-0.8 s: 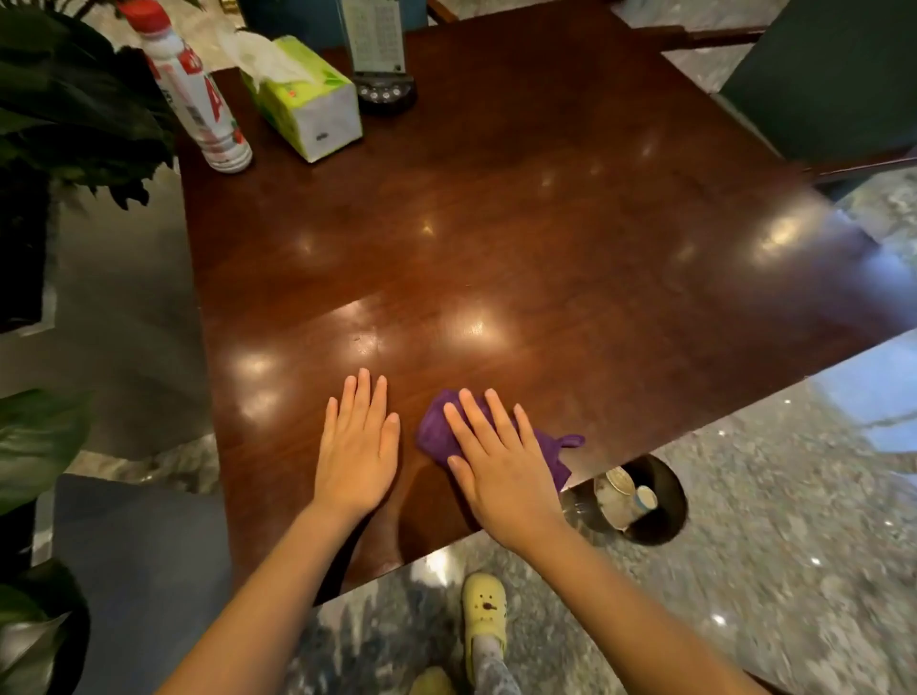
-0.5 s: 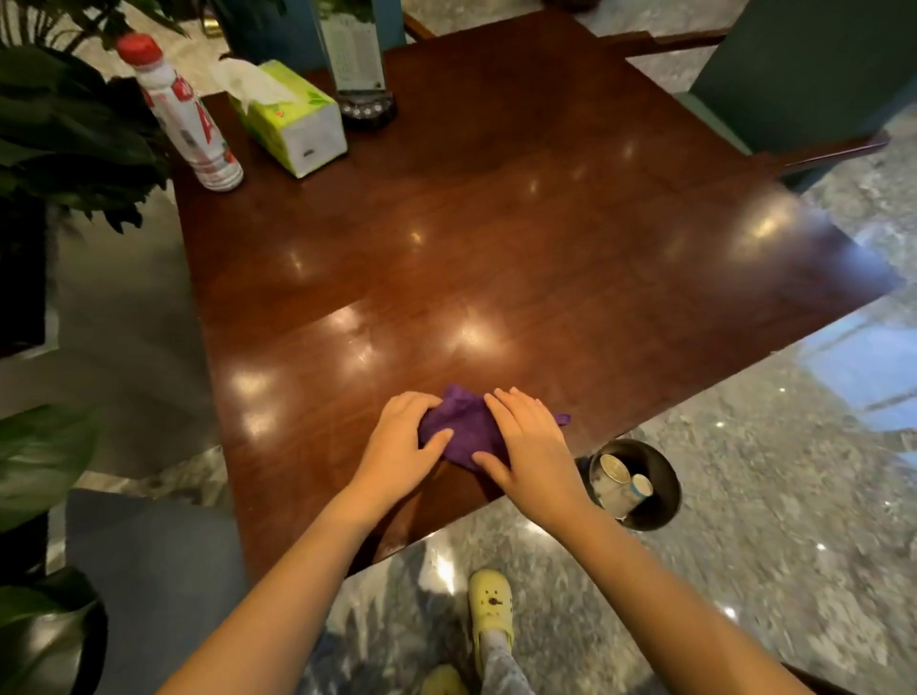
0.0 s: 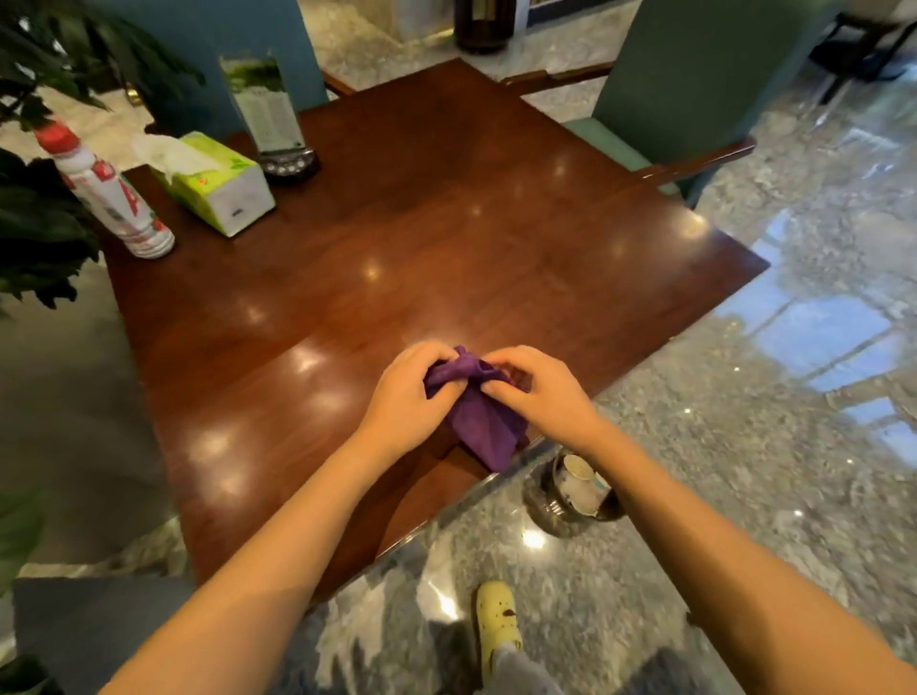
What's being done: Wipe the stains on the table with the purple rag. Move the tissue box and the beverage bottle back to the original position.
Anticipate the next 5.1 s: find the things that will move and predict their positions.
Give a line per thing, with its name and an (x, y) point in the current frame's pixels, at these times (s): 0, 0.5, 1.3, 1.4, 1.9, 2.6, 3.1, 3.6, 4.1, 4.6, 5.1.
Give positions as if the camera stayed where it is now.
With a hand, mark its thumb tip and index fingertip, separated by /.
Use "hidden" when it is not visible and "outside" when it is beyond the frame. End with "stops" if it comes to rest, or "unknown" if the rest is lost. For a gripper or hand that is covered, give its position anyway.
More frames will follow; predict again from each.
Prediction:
purple rag: (480, 410) (657, 247) (704, 250) (716, 238) (658, 213) hidden hidden hidden hidden hidden hidden
white beverage bottle with red cap: (109, 193) (109, 193) (109, 193) (109, 193) (109, 193) (97, 182) (105, 192) (126, 221) (163, 272) (169, 283) (168, 283)
green tissue box: (215, 183) (215, 183) (215, 183) (215, 183) (215, 183) (213, 185) (220, 192) (286, 225) (291, 257) (293, 268) (286, 251)
left hand: (462, 377)/(462, 369) (614, 263)/(610, 242) (607, 259)/(600, 257) (569, 255)/(566, 256) (354, 270)/(352, 282) (127, 192)/(65, 179) (134, 197)/(83, 180) (158, 230)/(107, 215) (193, 277)/(133, 257) (199, 285)/(134, 270) (260, 260)/(250, 245)
right hand: (485, 386)/(478, 367) (611, 265)/(608, 264) (665, 244)/(666, 223) (632, 250)/(632, 240) (423, 253)/(439, 252) (193, 193)/(233, 147) (191, 201)/(214, 143) (291, 212)/(261, 181) (299, 247)/(254, 220) (324, 267)/(256, 223) (322, 246)/(306, 257)

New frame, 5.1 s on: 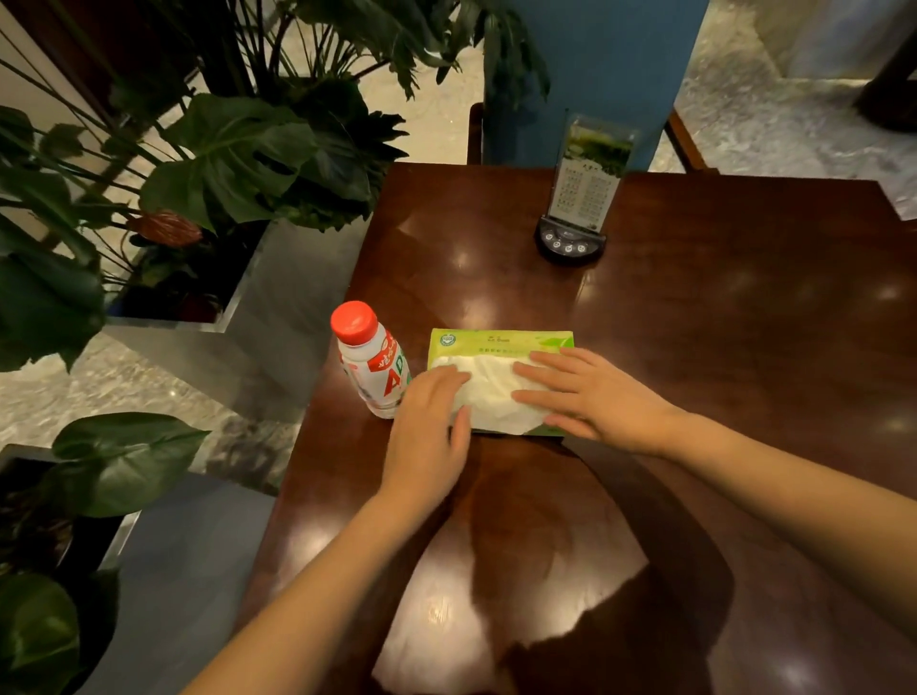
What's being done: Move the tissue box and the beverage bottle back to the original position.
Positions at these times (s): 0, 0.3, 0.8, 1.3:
acrylic menu stand with black base: (585, 192) (585, 192) (584, 193) (629, 252)
left hand: (464, 404)/(466, 375) (515, 370)/(515, 333) (511, 374)/(512, 345) (521, 367)/(518, 319)
right hand: (539, 416)/(516, 400) (584, 312)/(568, 284) (615, 147)/(623, 125) (695, 188)/(681, 183)

